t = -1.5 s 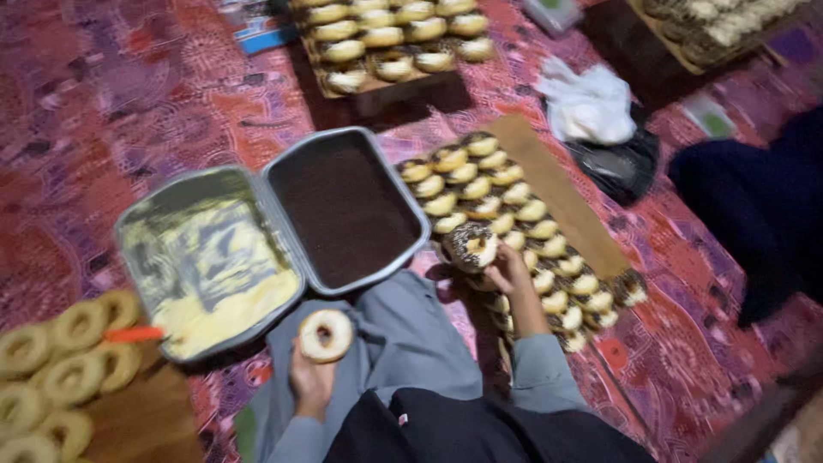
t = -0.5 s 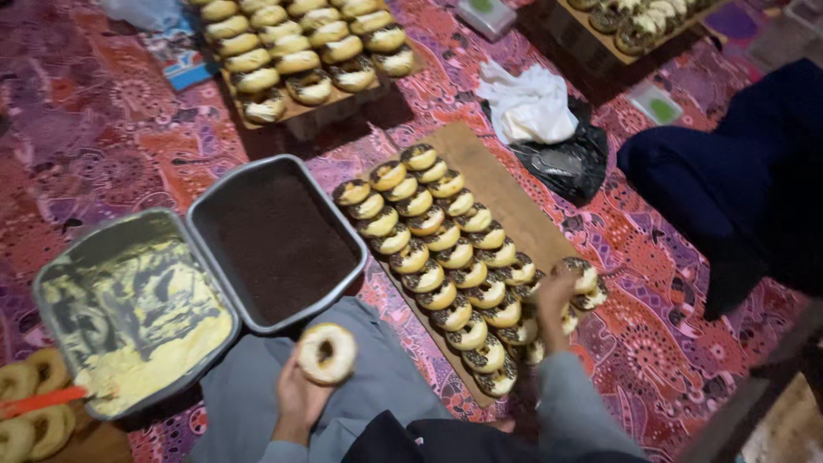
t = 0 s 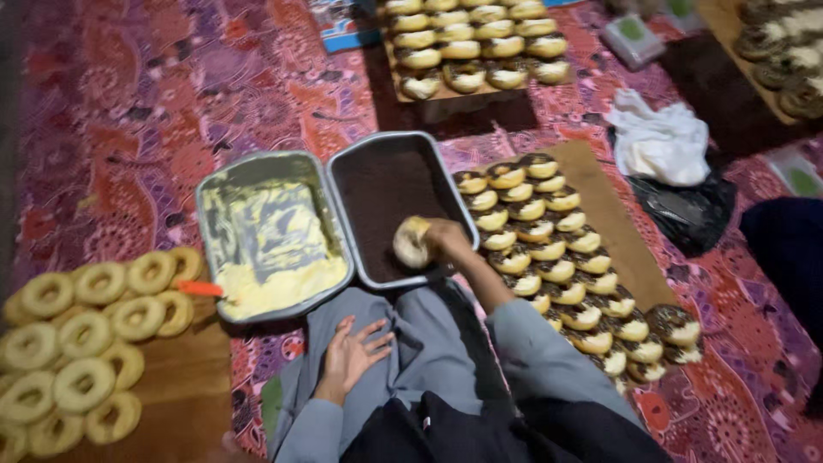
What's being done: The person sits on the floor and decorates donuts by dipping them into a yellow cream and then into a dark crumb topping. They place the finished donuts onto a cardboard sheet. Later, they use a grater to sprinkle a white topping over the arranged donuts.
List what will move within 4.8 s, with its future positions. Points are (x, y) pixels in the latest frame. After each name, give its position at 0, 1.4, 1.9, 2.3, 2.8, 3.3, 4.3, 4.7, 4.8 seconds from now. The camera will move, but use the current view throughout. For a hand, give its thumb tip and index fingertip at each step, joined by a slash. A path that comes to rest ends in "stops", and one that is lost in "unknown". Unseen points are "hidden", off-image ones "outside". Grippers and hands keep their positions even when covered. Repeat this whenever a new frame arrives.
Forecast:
ring donut: (414, 242) (643, 289) (648, 301) (648, 301) (648, 300) (651, 306) stops
ring donut: (150, 271) (150, 271) (150, 271) (150, 271) (150, 271) (150, 271) (121, 296) (108, 306) (155, 338)
ring donut: (138, 318) (138, 318) (138, 318) (138, 318) (138, 318) (138, 318) (135, 260) (143, 303) (188, 340)
left hand: (352, 322)/(360, 316) (305, 311)/(336, 299) (309, 303)/(345, 290) (304, 307)/(341, 294) (288, 309)/(318, 299) (153, 398)/(196, 371) (140, 254)/(106, 276) (151, 297)/(126, 304) (194, 341)/(168, 341)
right hand: (425, 237)/(419, 229) (664, 292)/(680, 288) (643, 345)/(680, 305) (645, 335)/(672, 301) (636, 313)/(675, 278) (579, 257)/(601, 229) (431, 248)/(437, 236) (386, 262)/(392, 245) (352, 280)/(355, 261)

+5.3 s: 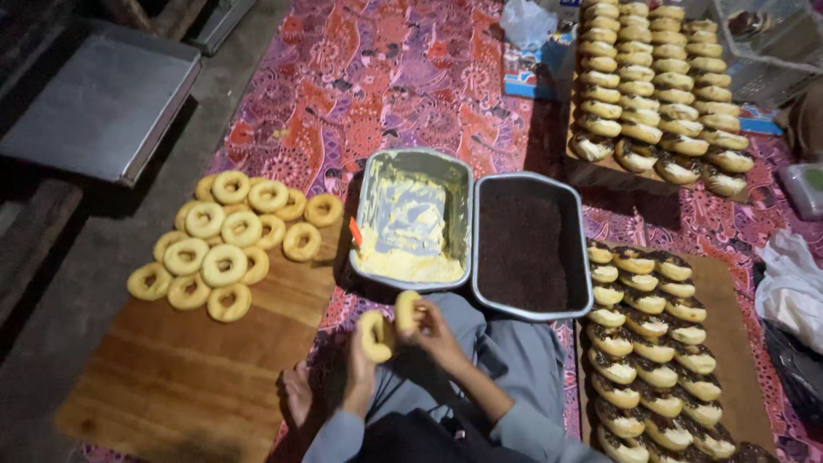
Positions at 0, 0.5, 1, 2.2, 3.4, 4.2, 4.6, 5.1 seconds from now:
ring donut: (408, 313) (421, 268) (405, 274) (441, 306) (710, 398) (755, 454) stops
ring donut: (375, 336) (377, 320) (384, 315) (427, 323) (445, 338) (473, 360) (525, 290) (524, 292)
left hand: (360, 327)/(372, 318) (352, 316)/(369, 312) (356, 310)/(375, 298) (410, 304)/(433, 295) (423, 319)/(444, 320) (461, 337)/(480, 343) (453, 327)/(465, 328) (444, 327)/(459, 327)
right hand: (409, 334)/(411, 312) (420, 261)/(419, 252) (407, 294)/(401, 279) (449, 331)/(450, 297) (746, 416)/(735, 403) (661, 397)/(646, 391) (542, 294)/(535, 285) (534, 294)/(525, 285)

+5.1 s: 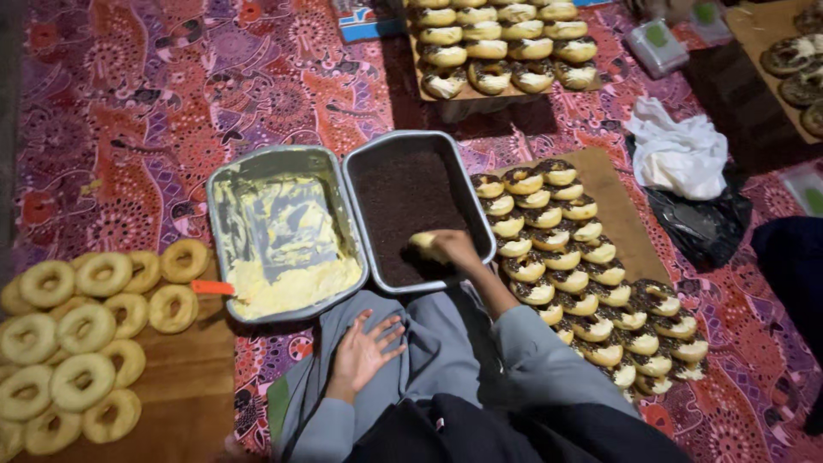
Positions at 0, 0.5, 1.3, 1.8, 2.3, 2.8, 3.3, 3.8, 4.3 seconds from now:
ring donut: (428, 246) (624, 280) (642, 277) stops
ring donut: (184, 261) (184, 261) (184, 261) (184, 261) (184, 261) (184, 261) (176, 262) (191, 299) (316, 354)
ring donut: (172, 307) (172, 307) (172, 307) (172, 307) (158, 290) (157, 285) (163, 261) (182, 296) (279, 402)
left hand: (356, 320)/(372, 312) (343, 313)/(365, 307) (350, 310)/(371, 304) (238, 354)/(247, 345) (165, 272)/(160, 291) (169, 280)/(158, 283) (175, 264)/(147, 285) (183, 295)/(185, 288) (284, 400)/(275, 385)
right hand: (436, 245)/(426, 239) (655, 282)/(650, 274) (644, 282)/(652, 278) (476, 317)/(471, 307) (422, 317)/(414, 308) (415, 315)/(408, 310) (411, 328)/(405, 323) (392, 320)/(387, 315) (310, 355)/(308, 335)

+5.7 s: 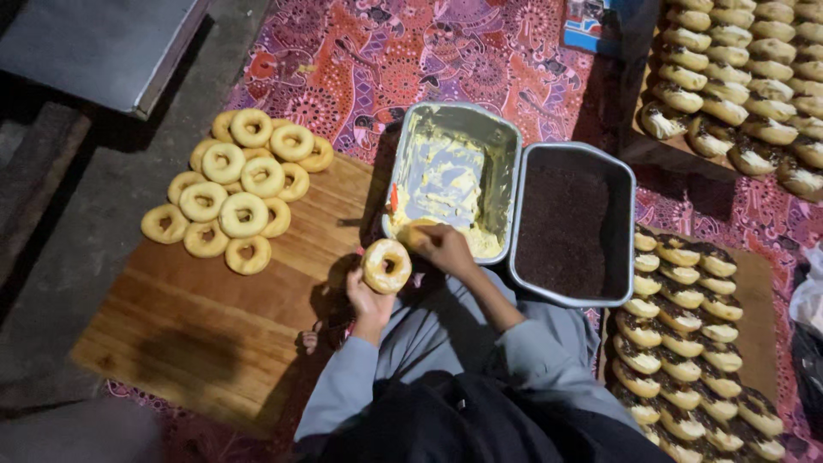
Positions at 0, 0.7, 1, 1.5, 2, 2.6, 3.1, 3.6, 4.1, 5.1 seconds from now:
ring donut: (419, 235) (419, 257) (450, 289) (507, 279) (562, 263) (558, 236) (601, 263) (819, 380) (797, 379) (796, 377)
ring donut: (386, 265) (393, 267) (416, 268) (452, 286) (483, 285) (485, 311) (479, 313) (471, 307) (481, 314) (533, 249)
left hand: (356, 264)/(375, 250) (374, 268)/(391, 253) (395, 275)/(416, 260) (429, 273)/(449, 259) (458, 274)/(479, 264) (459, 292)/(483, 292) (456, 296)/(478, 297) (453, 288)/(473, 289) (467, 291)/(486, 296) (474, 285)/(490, 290)
right hand: (416, 247)/(415, 231) (415, 277)/(416, 255) (451, 308)/(439, 280) (480, 300)/(483, 266) (515, 280)/(524, 254) (545, 247)/(546, 228) (598, 279)/(586, 260) (811, 399)/(819, 393) (789, 395)/(795, 396) (532, 250)/(534, 242)

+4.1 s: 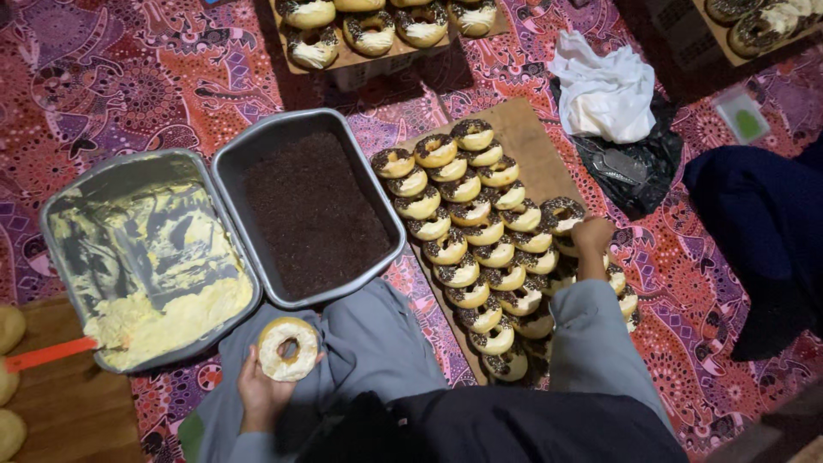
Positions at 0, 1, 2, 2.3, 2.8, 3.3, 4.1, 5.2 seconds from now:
ring donut: (287, 349) (319, 238) (566, 194) (555, 195) (554, 203) stops
ring donut: outside outside outside outside outside outside (70, 422) (124, 388)
ring donut: outside outside outside outside outside outside (84, 428) (153, 409)
left hand: (249, 345)/(283, 327) (246, 339)/(268, 329) (233, 338)/(262, 323) (237, 340)/(266, 326) (175, 403)/(200, 386) outside (114, 415)/(71, 427) (148, 409)/(164, 377)
right hand: (582, 218)/(587, 215) (311, 244)/(313, 232) (589, 193)/(592, 182) (576, 192)/(576, 186) (563, 226)/(569, 215) (458, 236)/(455, 220) (214, 348)/(206, 323) (185, 373)/(174, 356)

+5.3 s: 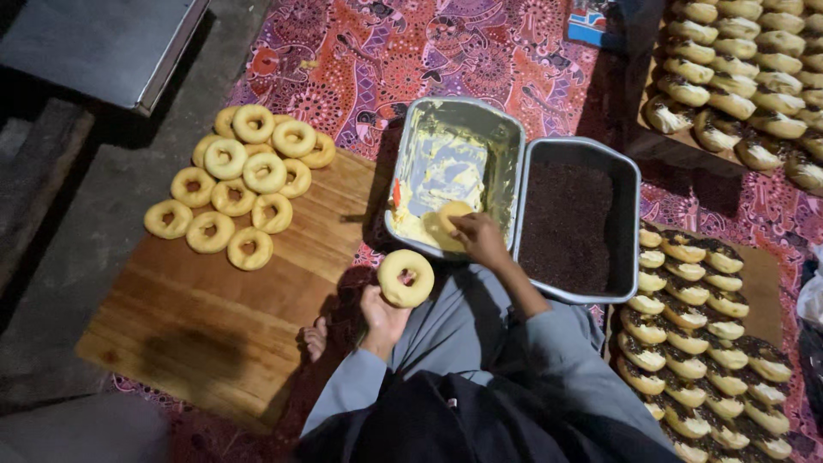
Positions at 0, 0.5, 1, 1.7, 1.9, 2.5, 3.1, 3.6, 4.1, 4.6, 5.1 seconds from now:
ring donut: (451, 224) (433, 232) (452, 232) (476, 269) (566, 234) (633, 293) (760, 325) (768, 329) (768, 329) (768, 329) hidden
ring donut: (405, 278) (410, 283) (413, 280) (452, 273) (475, 288) (482, 296) (502, 300) (579, 324) (553, 250) (699, 315) (805, 313)
left hand: (377, 282)/(395, 267) (380, 272)/(399, 264) (383, 273)/(402, 260) (417, 260)/(440, 254) (436, 272)/(460, 272) (431, 284)/(453, 283) (434, 292)/(455, 287) (508, 299)/(530, 311) (465, 283)/(484, 291) (452, 275)/(479, 284) (456, 275)/(490, 285)
right hand: (448, 240)/(447, 227) (434, 255)/(430, 241) (439, 247)/(438, 235) (492, 292)/(491, 262) (548, 245)/(547, 230) (662, 305)/(651, 291) (785, 337)/(787, 333) (572, 316)/(546, 304) (539, 254)/(535, 246) (706, 330)/(692, 314) (809, 321)/outside

